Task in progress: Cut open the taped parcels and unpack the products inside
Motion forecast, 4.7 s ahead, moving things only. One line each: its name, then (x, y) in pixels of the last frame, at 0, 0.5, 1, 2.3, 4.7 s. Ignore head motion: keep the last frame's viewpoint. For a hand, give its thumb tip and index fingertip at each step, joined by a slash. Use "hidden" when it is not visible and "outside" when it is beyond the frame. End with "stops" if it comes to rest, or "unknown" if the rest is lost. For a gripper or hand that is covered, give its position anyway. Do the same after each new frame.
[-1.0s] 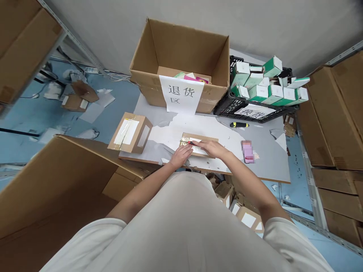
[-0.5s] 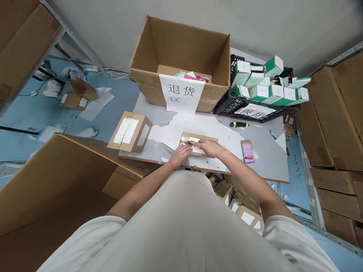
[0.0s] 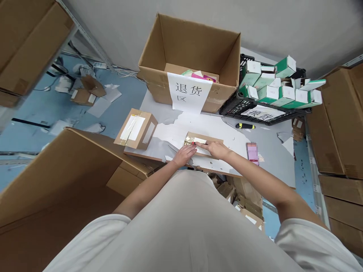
red and black utility knife: (199, 144) (199, 145) (230, 153) (230, 157) hidden
left hand: (194, 155)/(197, 151) (193, 154)/(197, 152) (193, 155)/(198, 152) (202, 157)/(203, 135) (186, 147)/(180, 141)
right hand: (210, 149)/(196, 142) (212, 150)/(199, 143) (241, 157)/(224, 151) (232, 163)/(231, 153) unknown

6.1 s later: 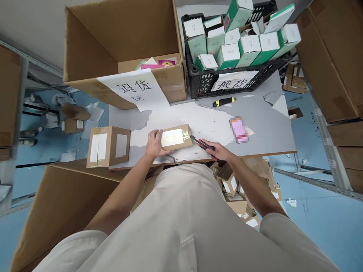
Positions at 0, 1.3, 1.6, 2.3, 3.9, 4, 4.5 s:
red and black utility knife: (204, 146) (202, 136) (203, 143) (200, 133) (210, 137) (212, 138) (209, 142)
left hand: (172, 151)/(164, 130) (159, 146)/(158, 144) (161, 152)/(160, 148) (165, 149)/(156, 140) (171, 152)/(174, 149) (171, 152)/(173, 149) (178, 154)/(171, 130)
right hand: (207, 152)/(202, 140) (197, 140)/(198, 135) (199, 148)/(200, 141) (197, 139)/(199, 134) (225, 140)/(209, 136) (225, 141)/(210, 136) (211, 150)/(210, 136)

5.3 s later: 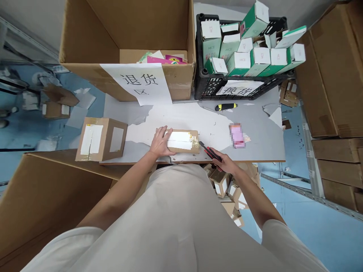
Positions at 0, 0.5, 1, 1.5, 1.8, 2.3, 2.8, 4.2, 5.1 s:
small flat cardboard parcel: (179, 141) (179, 136) (177, 134) (177, 133) (176, 132) (174, 134) (175, 132) (173, 134) (169, 130)
red and black utility knife: (211, 153) (221, 159) (194, 130) (199, 148) (199, 141) (205, 138) (204, 138) (205, 139) (205, 148)
left hand: (176, 152)/(172, 129) (180, 150)/(170, 126) (165, 145)/(165, 144) (169, 127)/(161, 115) (163, 125)/(158, 119) (167, 145)/(162, 124) (172, 146)/(166, 123) (173, 153)/(173, 141) (166, 153)/(165, 139)
right hand: (212, 160)/(209, 148) (219, 164)/(220, 153) (191, 133)/(189, 129) (196, 148)/(198, 147) (197, 141)/(197, 140) (204, 142)/(205, 133) (203, 141)/(203, 129) (199, 133)/(203, 121) (181, 120)/(178, 113)

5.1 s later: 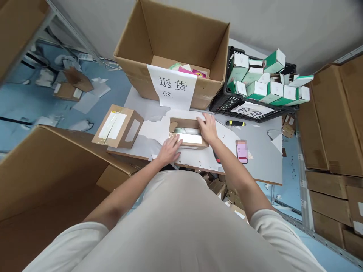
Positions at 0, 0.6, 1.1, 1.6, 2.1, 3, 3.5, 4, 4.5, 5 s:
small flat cardboard parcel: (188, 132) (188, 138) (189, 138) (190, 136) (186, 138) (183, 138) (185, 133) (183, 119) stops
green and white product box: (187, 131) (187, 131) (187, 131) (187, 131) (187, 131) (186, 134) (190, 128) (197, 143) (184, 140) (185, 153)
left hand: (179, 153)/(182, 140) (170, 145)/(175, 130) (184, 147)/(180, 142) (175, 138)/(180, 127) (175, 153)/(175, 139) (176, 155)/(175, 142) (176, 148)/(175, 136) (181, 137)/(194, 142) (187, 152)/(176, 133) (183, 162)/(185, 145)
right hand: (201, 126)/(198, 120) (197, 161)/(191, 152) (197, 144)/(198, 145) (206, 147)/(205, 144) (207, 143)/(206, 145) (188, 140)/(188, 131) (197, 139)/(201, 130) (198, 158)/(212, 155) (181, 150)/(193, 136) (182, 163)/(185, 147)

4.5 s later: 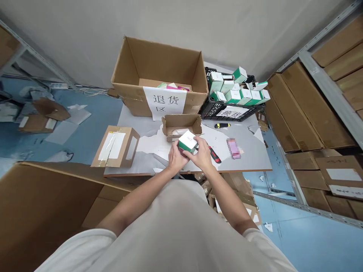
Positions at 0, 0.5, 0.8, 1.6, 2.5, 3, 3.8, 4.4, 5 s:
green and white product box: (188, 144) (188, 157) (188, 158) (187, 156) (190, 161) (188, 162) (188, 164) (193, 169) (193, 169)
pink thermos bottle: hidden hidden hidden hidden (189, 159) (188, 158) (202, 146) (201, 135) (203, 136)
left hand: (191, 154)/(178, 140) (188, 165)/(186, 150) (189, 166)/(186, 151) (184, 163)/(184, 147) (184, 165)/(183, 161) (189, 166)/(186, 156) (191, 171)/(185, 151) (190, 158)/(188, 146) (189, 153)/(192, 147)
right hand: (188, 152)/(195, 138) (188, 166)/(188, 151) (188, 166)/(187, 152) (193, 171)/(188, 170) (192, 165)/(197, 152) (191, 160)/(191, 157) (211, 148)/(212, 135) (224, 117)/(213, 109) (213, 120)/(211, 110)

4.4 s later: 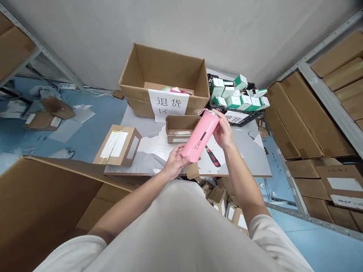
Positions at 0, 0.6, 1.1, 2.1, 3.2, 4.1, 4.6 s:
green and white product box: (192, 171) (192, 171) (192, 171) (192, 171) (186, 160) (189, 162) (187, 158)
pink thermos bottle: (201, 136) (202, 137) (200, 137) (197, 134) (192, 158) hidden hidden
left hand: (189, 157)/(187, 146) (188, 153)/(192, 148) (185, 152)/(191, 149) (180, 150)/(185, 148) (190, 166)/(186, 153) (185, 173)/(187, 155) (186, 168)/(186, 154)
right hand: (223, 119)/(213, 112) (213, 122)/(210, 113) (209, 123)/(210, 111) (214, 118)/(206, 112) (188, 163)/(194, 152) (198, 171)/(189, 157) (190, 160)/(188, 151)

